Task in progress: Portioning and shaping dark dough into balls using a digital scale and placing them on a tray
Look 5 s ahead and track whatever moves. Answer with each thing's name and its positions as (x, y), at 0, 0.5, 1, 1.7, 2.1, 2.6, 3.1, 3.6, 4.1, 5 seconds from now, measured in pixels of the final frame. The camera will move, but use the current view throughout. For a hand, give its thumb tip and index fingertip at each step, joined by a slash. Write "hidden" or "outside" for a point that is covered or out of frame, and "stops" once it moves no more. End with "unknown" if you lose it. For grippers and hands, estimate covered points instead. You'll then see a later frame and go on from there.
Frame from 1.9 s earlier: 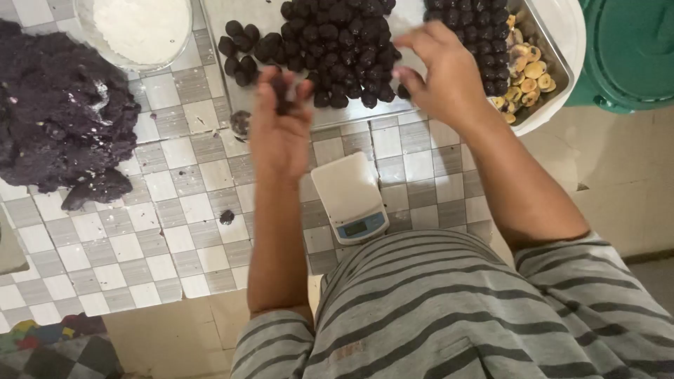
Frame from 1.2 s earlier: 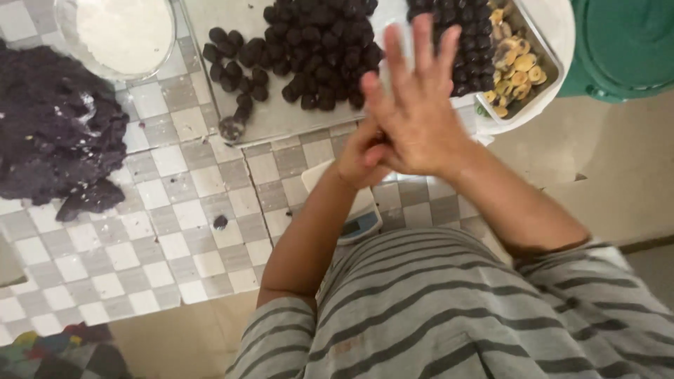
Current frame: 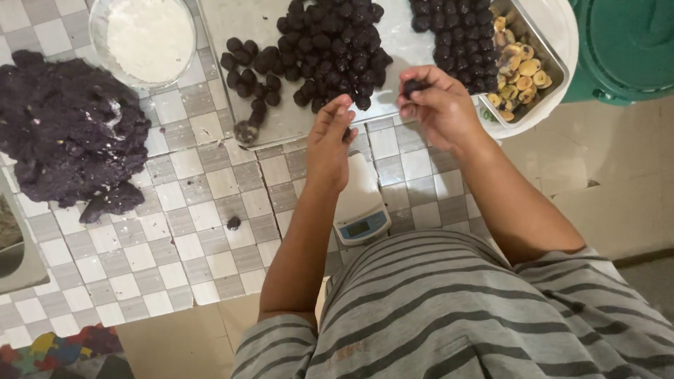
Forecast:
left hand: (349, 113)/(345, 102) (367, 91)/(387, 62) (328, 110)/(384, 61) (415, 10)/(405, 21) (414, 8)/outside outside outside (295, 53)/(281, 27) (323, 55)/(317, 29) (323, 47)/(342, 52)
right hand: (411, 98)/(404, 80) (362, 133)/(381, 83) (360, 184)/(349, 90) (484, 49)/(514, 5) (440, 63)/(461, 13) (403, 76)/(432, 18) (402, 85)/(421, 28) (407, 74)/(412, 26) (396, 80)/(401, 81) (402, 52)/(429, 27)

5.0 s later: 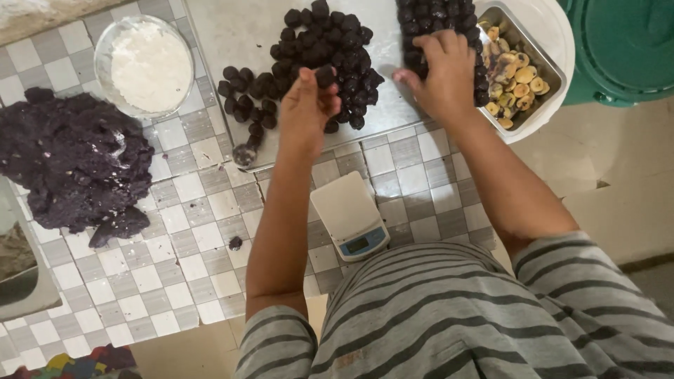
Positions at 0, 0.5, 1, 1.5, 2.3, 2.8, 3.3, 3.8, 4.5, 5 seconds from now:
dark dough ball: (325, 76) (343, 105) (361, 135) (316, 148) (323, 148) (329, 150) hidden hidden (391, 174) (389, 180)
dark dough ball: hidden hidden hidden hidden hidden (383, 103) (437, 84) (421, 109) (397, 144) (397, 144)
left hand: (311, 73)/(331, 75) (337, 91)/(392, 65) (335, 123)/(361, 105) (304, 140)/(305, 124) (313, 137)/(314, 124) (319, 140)/(319, 127) (379, 137)/(381, 124) (352, 113)/(408, 91) (370, 144)/(370, 121) (356, 165)/(405, 136)
right hand: (390, 71)/(416, 46) (340, 164)/(350, 116) (408, 70)/(431, 13) (355, 111)/(345, 80) (367, 110)/(352, 85) (383, 107)/(364, 90) (444, 78)/(431, 72) (354, 189)/(340, 152) (398, 184)/(396, 166) (402, 243)/(390, 199)

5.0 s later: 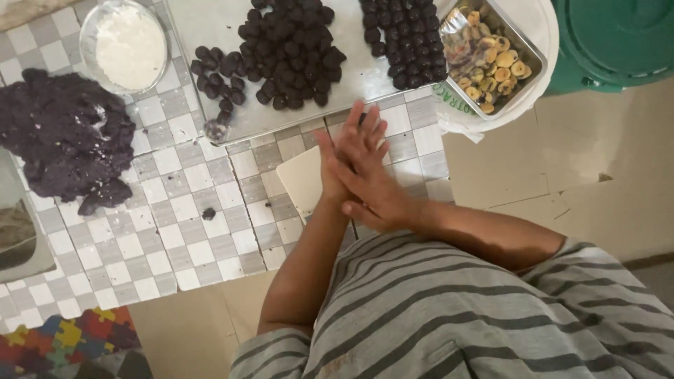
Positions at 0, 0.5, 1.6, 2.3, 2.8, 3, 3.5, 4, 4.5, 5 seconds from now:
dark dough ball: (362, 121) (362, 121) (362, 121) (364, 97) (374, 89) hidden hidden hidden hidden hidden
dark dough ball: hidden hidden hidden hidden hidden hidden hidden (294, 94) (328, 112) (364, 132)
left hand: (314, 135)/(362, 109) (334, 136)/(345, 129) (358, 118)/(344, 97) (370, 98)/(365, 88) (382, 97)/(365, 71) (334, 98)/(327, 78) (297, 85)/(287, 65) (298, 93)/(293, 83) (321, 124)/(345, 97) (347, 120)/(368, 113)
right hand: (345, 204)/(330, 159) (357, 71)/(343, 21) (383, 70)/(363, 55) (396, 76)/(374, 63) (387, 84)/(367, 63) (382, 84)/(369, 67) (373, 107)/(363, 88) (365, 116)/(359, 91) (333, 179)/(323, 121) (367, 88)/(351, 30)

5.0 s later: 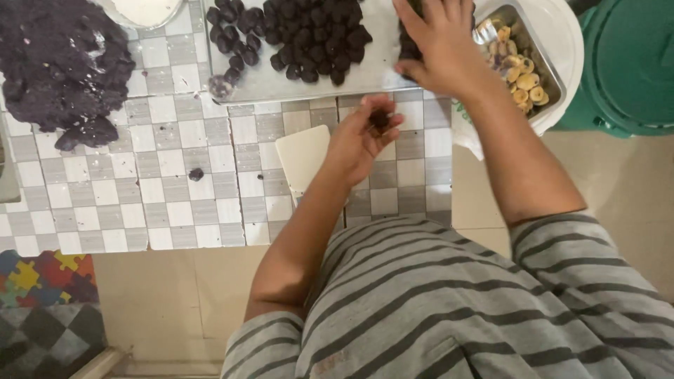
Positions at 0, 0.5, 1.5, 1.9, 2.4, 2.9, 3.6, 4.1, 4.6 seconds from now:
dark dough ball: (379, 119) (406, 81) hidden hidden hidden hidden hidden hidden hidden
dark dough ball: hidden hidden hidden hidden hidden outside outside outside (310, 3)
left hand: (365, 102)/(388, 100) (394, 77)/(395, 76) (324, 123)/(328, 110) (293, 105)/(297, 90) outside outside outside outside outside
right hand: (392, 75)/(391, 6) (407, 71)/(401, 60) (377, 34)/outside outside outside outside outside outside outside

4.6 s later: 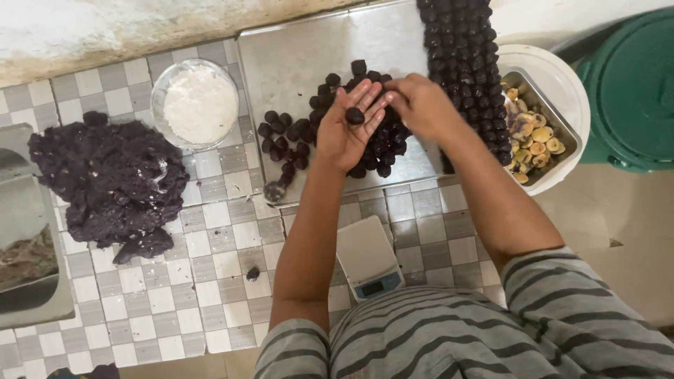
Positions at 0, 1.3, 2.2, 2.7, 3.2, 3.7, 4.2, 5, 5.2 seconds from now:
dark dough ball: (355, 116) (321, 112) (411, 16) hidden hidden hidden hidden hidden hidden
dark dough ball: (359, 67) (359, 67) (359, 67) (359, 67) (364, 54) (404, 52) hidden hidden hidden
dark dough ball: hidden hidden hidden hidden (329, 78) hidden hidden (299, 112) (321, 97)
left hand: (339, 89)/(370, 81) (314, 78)/(330, 70) outside/(392, 13) (333, 50)/(325, 39) (334, 82)/(327, 75) (345, 45)/(334, 24) (327, 70)/(363, 46) (284, 94)/(295, 88) (308, 79)/(317, 73)
right hand: (389, 92)/(385, 79) (410, 108)/(405, 77) (423, 8)/outside (413, 36)/(392, 25) (362, 61)/(357, 56) (389, 62)/(384, 47) (304, 118)/(305, 45) (400, 44)/(424, 31) (406, 42)/(420, 20)

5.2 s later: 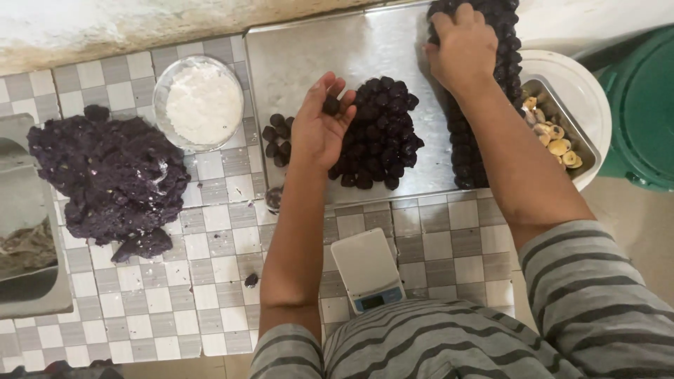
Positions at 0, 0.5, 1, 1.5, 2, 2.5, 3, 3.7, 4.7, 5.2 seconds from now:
dark dough ball: (332, 105) (358, 90) (405, 73) (434, 67) (434, 63) stops
dark dough ball: hidden hidden hidden hidden hidden (326, 108) hidden hidden (364, 228) (394, 205)
dark dough ball: hidden hidden hidden hidden hidden (395, 87) hidden hidden (413, 220) (458, 105)
left hand: (320, 85)/(329, 79) (349, 68)/(360, 61) (407, 49)/(413, 43) (429, 38)/(432, 40) (339, 80)/(333, 57) (334, 116)/(330, 104) (382, 127)/(372, 94) (359, 190)/(402, 173) (351, 202)/(366, 191) (396, 186)/(394, 172)
right hand: (426, 47)/(442, 25) (447, 25)/(439, 10) (428, 49)/(434, 7) (450, 38)/(449, 12) (404, 83)/(392, 38) (393, 110)/(385, 97) (389, 106)/(381, 92) (358, 299)/(354, 224) (409, 229)/(401, 210) (447, 115)/(451, 88)

